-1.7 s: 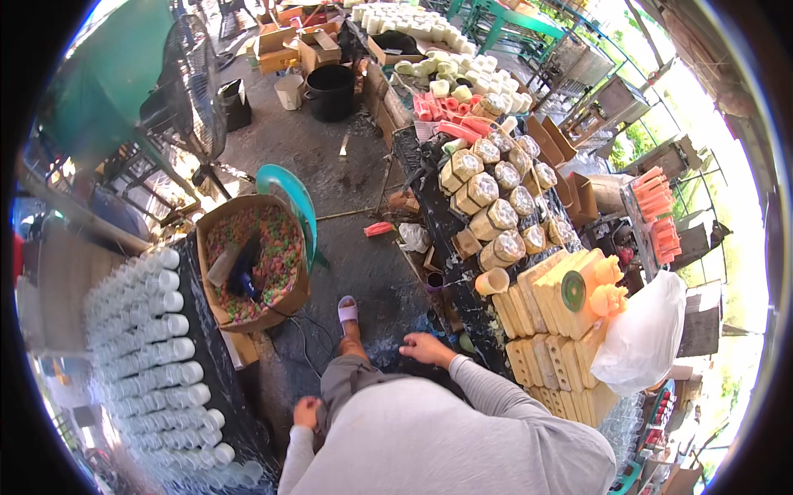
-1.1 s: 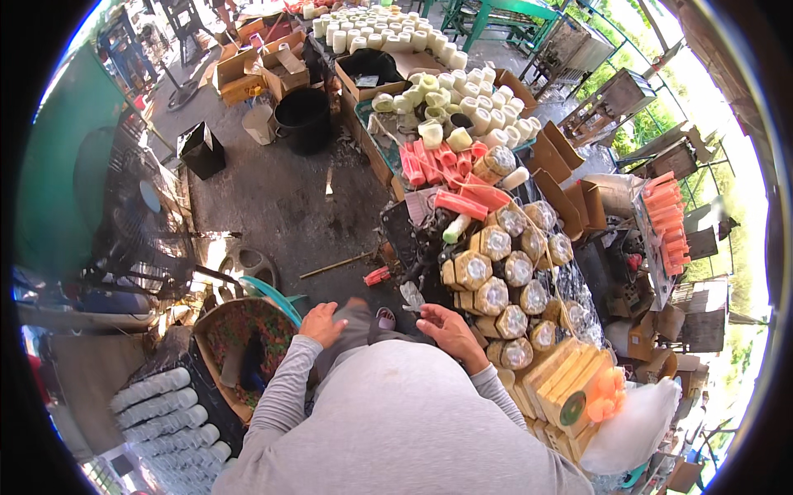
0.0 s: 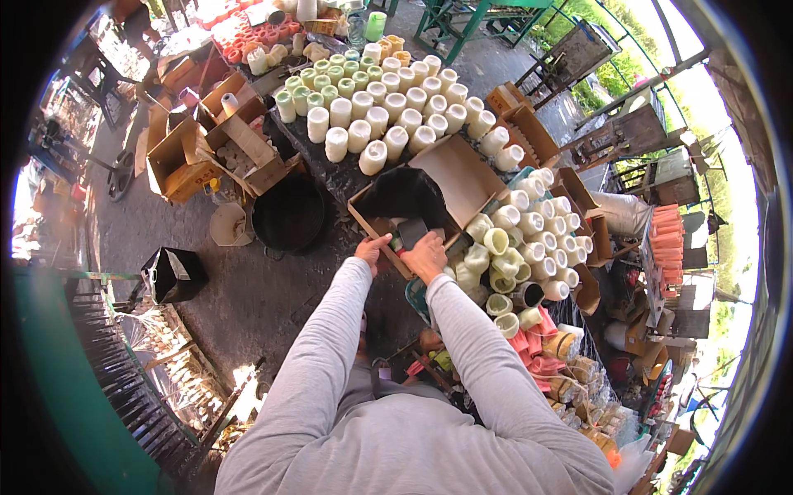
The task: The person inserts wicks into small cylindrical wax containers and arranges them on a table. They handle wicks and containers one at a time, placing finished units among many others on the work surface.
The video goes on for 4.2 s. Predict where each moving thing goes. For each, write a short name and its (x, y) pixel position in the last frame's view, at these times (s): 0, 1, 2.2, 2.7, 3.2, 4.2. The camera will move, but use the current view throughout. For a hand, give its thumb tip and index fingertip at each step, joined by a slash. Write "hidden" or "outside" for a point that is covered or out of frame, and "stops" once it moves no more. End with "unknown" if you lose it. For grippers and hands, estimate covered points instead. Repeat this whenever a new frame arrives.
cardboard box with hinged lid: (424, 198) (408, 197) (435, 176) (461, 162) (463, 170) (195, 49)
black cap with strap: (406, 197) (406, 197) (406, 197) (425, 182) (447, 166) (200, 69)
flat black phone: (413, 233) (376, 242) (386, 252) (393, 224) (404, 223) (192, 107)
left hand: (388, 235)/(383, 236) (369, 258)/(367, 243) (368, 255)/(366, 239) (372, 224)/(375, 204) (384, 221)/(388, 207) (179, 113)/(183, 99)
right hand: (404, 252)/(431, 239) (383, 269)/(402, 235) (500, 223)/(509, 211) (473, 261)/(478, 255) (535, 245)/(540, 232) (288, 213)/(296, 203)

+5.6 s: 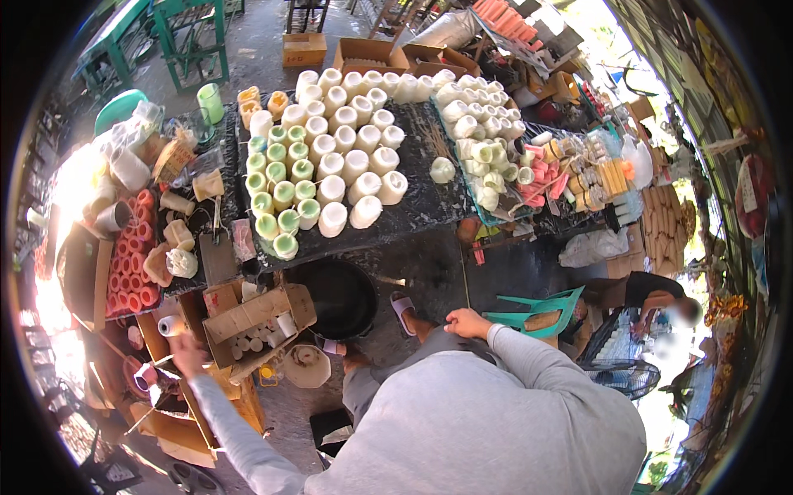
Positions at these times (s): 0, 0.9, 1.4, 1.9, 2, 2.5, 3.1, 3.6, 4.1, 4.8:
pale green faceted mold: (442, 170) (446, 192) (449, 196) (414, 211) (416, 209) (428, 195) stops
long bundle of wick string: (535, 207) (535, 207) (535, 207) (535, 207) (535, 207) (527, 205) (528, 197) (508, 217) (506, 184) (488, 163)
left hand: (184, 329)/(186, 332) (444, 229)/(430, 207) (456, 205)/(440, 185) (416, 209)/(392, 207) (413, 206)/(389, 200) (436, 209)/(426, 196) (508, 215)/(500, 220) (447, 242)/(437, 245) (459, 231)/(447, 213) (531, 165)/(528, 171)
right hand: (444, 329)/(448, 321) (444, 184)/(445, 181) (446, 202)/(440, 201) (425, 158)/(430, 146) (434, 158)/(441, 144) (510, 212)/(510, 217) (531, 195)/(527, 195) (576, 177)/(574, 175) (574, 146)/(570, 144) (548, 131)/(545, 130)

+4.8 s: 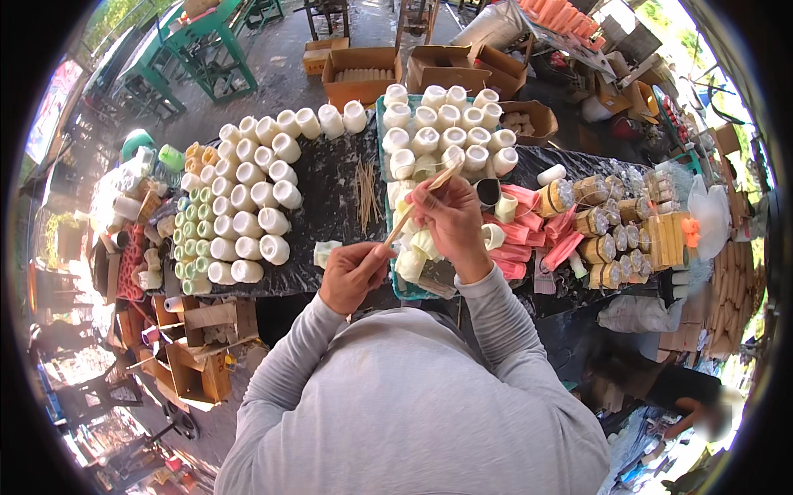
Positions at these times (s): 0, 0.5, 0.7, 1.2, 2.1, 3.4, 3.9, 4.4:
long bundle of wick string: (406, 217) (389, 251) (402, 263) (442, 278) (434, 288) (327, 252) (323, 242) (332, 259)
flat metal scraper plate: (445, 271) (445, 271) (445, 271) (445, 271) (445, 271) (455, 279) (382, 291) (354, 262)
small knife: hidden hidden hidden hidden hidden (478, 280) (411, 292) (390, 291)
left hand: (382, 251)/(394, 256) (365, 288)/(371, 296) (359, 306)/(361, 315) (377, 300)/(379, 308) (382, 301)/(387, 299) (333, 270)/(334, 275) (335, 261)/(312, 256) (334, 274)/(334, 264)
right hand: (420, 191)/(419, 188) (388, 241)/(384, 244) (379, 253)/(379, 264) (416, 255)/(409, 267) (403, 277)/(399, 288) (464, 281)/(468, 284) (395, 297)/(398, 297) (389, 283)/(385, 290)

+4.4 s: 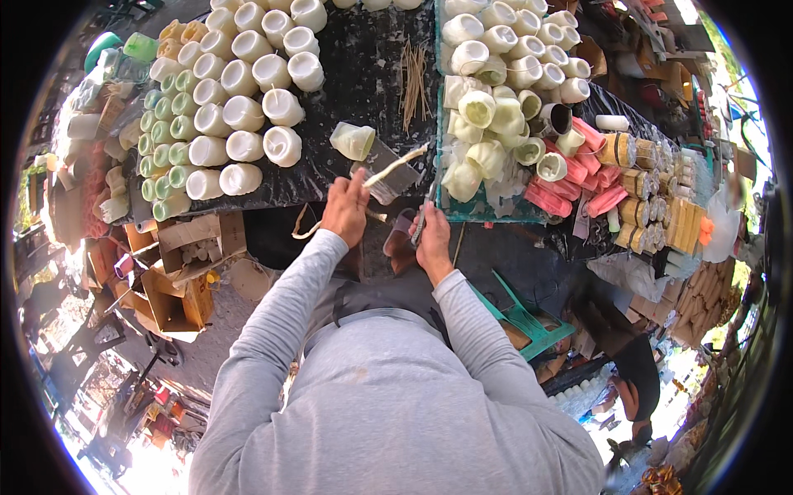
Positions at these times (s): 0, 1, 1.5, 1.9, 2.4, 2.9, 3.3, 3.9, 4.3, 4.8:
long bundle of wick string: (382, 173) (394, 170) (404, 172) (401, 169) (403, 167) (404, 166) (405, 168) (400, 169) (388, 180) (378, 220)
small knife: (425, 210) (421, 155) (402, 198) (398, 198) (396, 197) (396, 194) (397, 196) (401, 200) (395, 197) (401, 200)
left hand: (361, 186)/(359, 172) (381, 195)/(383, 184) (388, 198)/(388, 186) (386, 187)/(387, 181) (386, 187)/(388, 179) (387, 185)/(388, 178) (388, 183)/(389, 178) (385, 181)/(385, 176) (377, 187)/(375, 182) (371, 189)/(371, 185)
right hand: (426, 201)/(418, 208) (410, 180)/(416, 181) (401, 212)/(409, 211) (395, 212)/(406, 213) (394, 214)/(404, 217) (393, 218)/(409, 213) (400, 219)/(408, 217) (402, 220)/(413, 218) (404, 217)/(412, 215) (411, 218)/(417, 213)

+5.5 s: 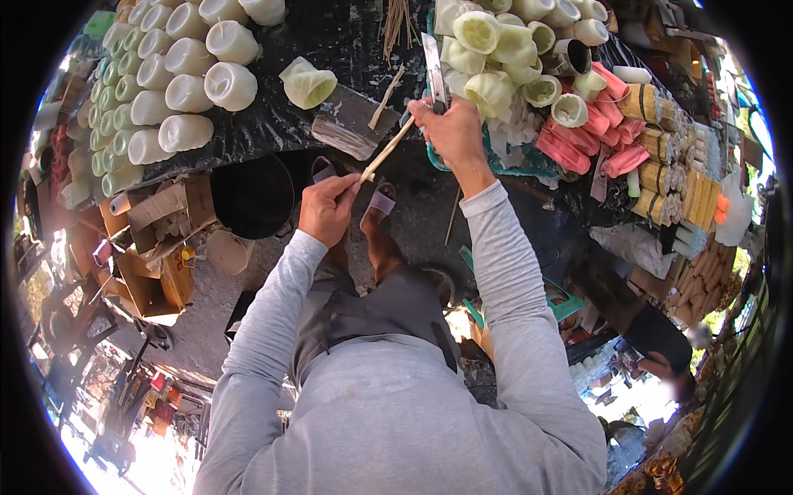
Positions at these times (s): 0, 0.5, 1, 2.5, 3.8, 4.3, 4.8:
long bundle of wick string: (388, 148) (381, 116) (378, 112) (381, 107) stops
small knife: (435, 74) (405, 147) (379, 146) (378, 143) (382, 146) (380, 147) (379, 141)
left hand: (357, 185)/(360, 174) (364, 146)/(363, 135) (367, 148)/(363, 135) (363, 132)/(363, 123) stops
right hand: (410, 105)/(420, 105) (403, 172)/(410, 178) (386, 162)/(398, 166) stops

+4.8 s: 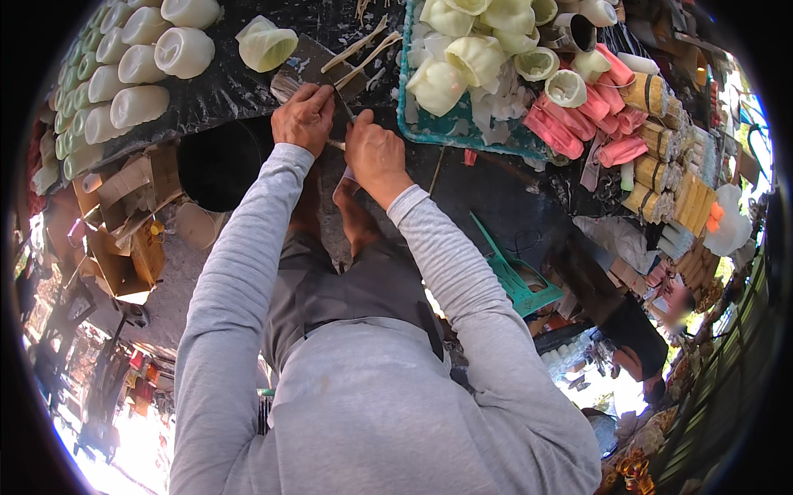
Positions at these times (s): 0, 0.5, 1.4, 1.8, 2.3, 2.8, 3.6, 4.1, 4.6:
long bundle of wick string: (354, 72) (352, 76) (352, 83) (331, 141) (331, 138) (302, 149) (549, 206) (605, 126) (581, 102)
small knife: (347, 108) (344, 115) (351, 116) (347, 110) (346, 113) (343, 146) (698, 274) (743, 136) (582, 211)
left hand: (330, 99)/(330, 90) (329, 99)/(330, 88) (332, 104)/(332, 95) (330, 102)/(331, 94) (324, 106)/(324, 99) (299, 161)/(301, 148) (442, 206)/(445, 200) (593, 156)/(595, 148) (601, 158)/(609, 126)
right hand: (352, 130)/(365, 133) (354, 134)/(363, 134) (354, 132)/(369, 133) (354, 131)/(368, 133) (362, 133)/(369, 131) (339, 156)/(350, 148) (695, 245)/(688, 246) (732, 135)/(734, 140) (590, 206)/(584, 201)

